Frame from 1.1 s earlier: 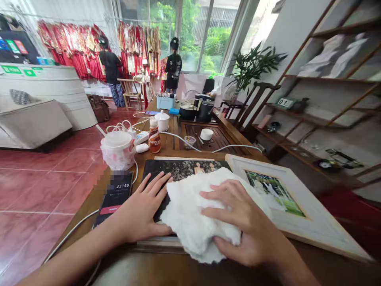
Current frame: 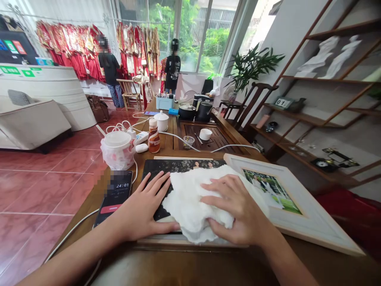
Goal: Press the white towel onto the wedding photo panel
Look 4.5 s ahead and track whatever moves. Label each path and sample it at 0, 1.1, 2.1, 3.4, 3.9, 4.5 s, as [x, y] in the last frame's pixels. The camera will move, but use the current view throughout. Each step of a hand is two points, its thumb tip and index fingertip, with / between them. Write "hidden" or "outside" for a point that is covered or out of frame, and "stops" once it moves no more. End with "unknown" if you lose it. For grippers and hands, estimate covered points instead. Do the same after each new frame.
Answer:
white towel: [210, 201] [204, 196] [203, 196] [215, 189] [212, 191] [202, 198]
right hand: [210, 216]/[203, 205] [212, 212]/[201, 197] [212, 214]/[202, 199] [212, 205]/[208, 194] [213, 207]/[208, 197] [210, 218]/[203, 205]

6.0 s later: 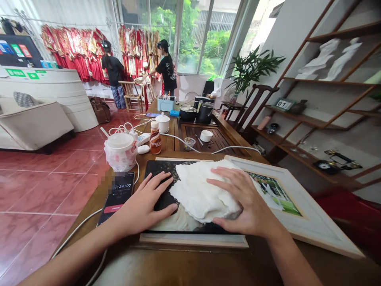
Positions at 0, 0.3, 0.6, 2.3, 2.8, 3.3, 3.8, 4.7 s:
white towel: [207, 190] [210, 191] [217, 191] [370, 215] [327, 201] [324, 202] [328, 200] [189, 184]
black wedding photo panel: [192, 193] [198, 194] [198, 195] [315, 212] [291, 202] [290, 202] [300, 202] [274, 193]
left hand: [175, 206]/[178, 179] [164, 183]/[162, 166] [161, 178]/[153, 163] unknown
right hand: [213, 216]/[208, 182] [225, 212]/[226, 166] [253, 182]/[247, 164] outside [380, 211]/[369, 206] [371, 208]/[362, 202] [347, 224]/[337, 187] [202, 203]/[188, 171]

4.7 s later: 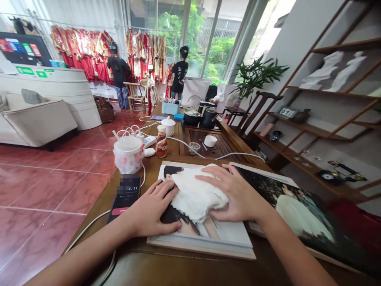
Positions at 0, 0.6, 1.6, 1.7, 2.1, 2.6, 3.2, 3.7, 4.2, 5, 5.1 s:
white towel: [199, 192] [199, 202] [212, 191] [209, 198] [211, 191] [210, 187] [210, 185] [207, 202] stops
right hand: [211, 211]/[198, 179] [206, 235]/[188, 198] [211, 212]/[203, 187] [210, 223]/[199, 193] [210, 212]/[202, 186] [208, 205]/[201, 180] [207, 200]/[203, 175] [211, 225]/[197, 195] [215, 227]/[199, 198] [212, 228]/[196, 201] [212, 227]/[196, 201]

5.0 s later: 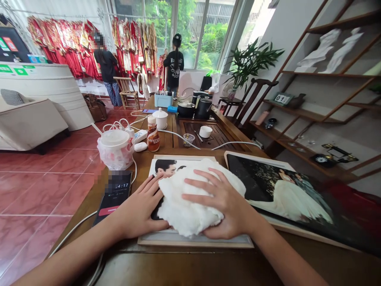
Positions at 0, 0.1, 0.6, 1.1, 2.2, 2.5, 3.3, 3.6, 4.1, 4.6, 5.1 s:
white towel: [198, 196] [199, 195] [201, 187] [201, 189] [206, 182] [200, 192] [201, 192] [206, 183] stops
right hand: [205, 223]/[186, 195] [205, 221]/[186, 194] [204, 212]/[191, 187] [204, 213]/[192, 189] [203, 204]/[198, 184] [203, 215]/[192, 195] [204, 218]/[192, 197] [205, 206]/[197, 188] [204, 206]/[196, 188] [207, 201]/[199, 185] [205, 205]/[198, 188]

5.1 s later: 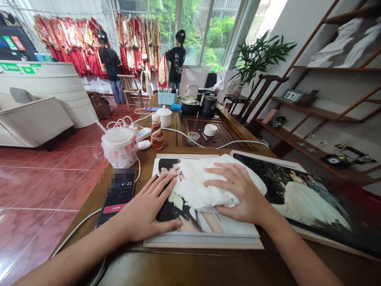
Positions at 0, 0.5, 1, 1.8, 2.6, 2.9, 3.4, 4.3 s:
white towel: [214, 182] [217, 181] [215, 183] [204, 201] [216, 183] [209, 195] [208, 198] [203, 207]
right hand: [213, 207]/[205, 189] [214, 205]/[207, 187] [213, 209]/[205, 191] [212, 229]/[196, 208] [219, 208]/[209, 191] [217, 222]/[201, 203] [216, 227]/[199, 208] [208, 244]/[191, 220]

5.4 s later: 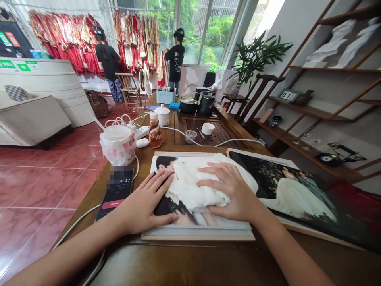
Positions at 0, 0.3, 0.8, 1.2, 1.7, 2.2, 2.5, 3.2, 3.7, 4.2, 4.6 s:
white towel: [208, 181] [215, 175] [202, 194] [206, 183] [209, 183] [210, 182] [211, 183] [205, 189] [205, 188] [207, 186] [208, 185]
right hand: [207, 204]/[199, 186] [210, 195]/[204, 178] [212, 220]/[193, 200] [212, 209]/[198, 190] [213, 205]/[201, 187] [213, 205]/[202, 187] [213, 205]/[202, 187] [210, 215]/[195, 196] [210, 214]/[195, 195] [210, 211]/[197, 193] [210, 209]/[198, 190]

